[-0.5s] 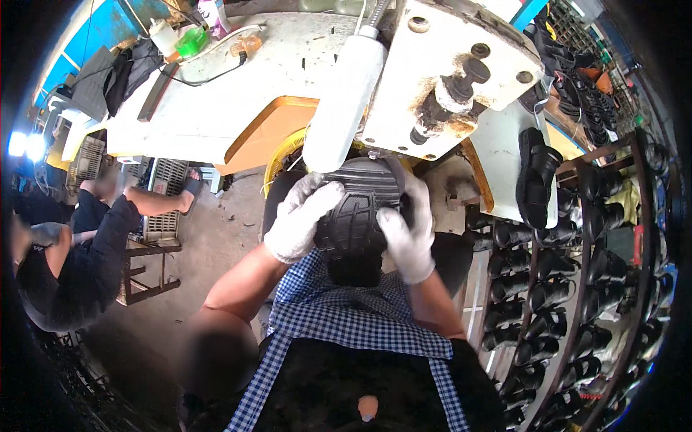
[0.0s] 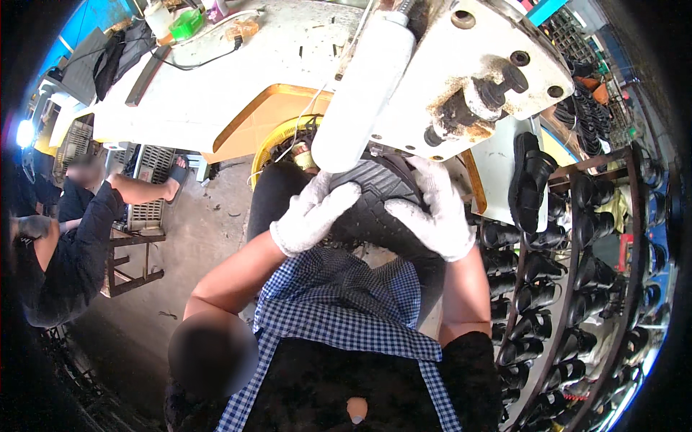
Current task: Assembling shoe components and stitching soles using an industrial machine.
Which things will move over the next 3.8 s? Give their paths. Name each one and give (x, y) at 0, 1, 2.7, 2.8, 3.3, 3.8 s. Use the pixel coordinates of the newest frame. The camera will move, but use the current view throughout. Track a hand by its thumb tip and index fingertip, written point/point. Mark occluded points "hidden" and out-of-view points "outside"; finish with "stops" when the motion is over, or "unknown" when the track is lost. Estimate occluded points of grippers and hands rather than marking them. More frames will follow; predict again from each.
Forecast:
black shoe with treaded sole: (375, 205) (400, 201) (369, 198) (364, 197) (365, 195) (402, 206)
left hand: (352, 185)/(356, 161) (303, 164)/(303, 144) (356, 198)/(350, 166) (351, 197)/(346, 165) (365, 204)/(355, 158) (358, 192)/(366, 170)
right hand: (391, 207)/(408, 163) (453, 217)/(448, 171) (360, 217)/(363, 176) (356, 216)/(357, 179) (370, 217)/(373, 174) (460, 239)/(463, 210)

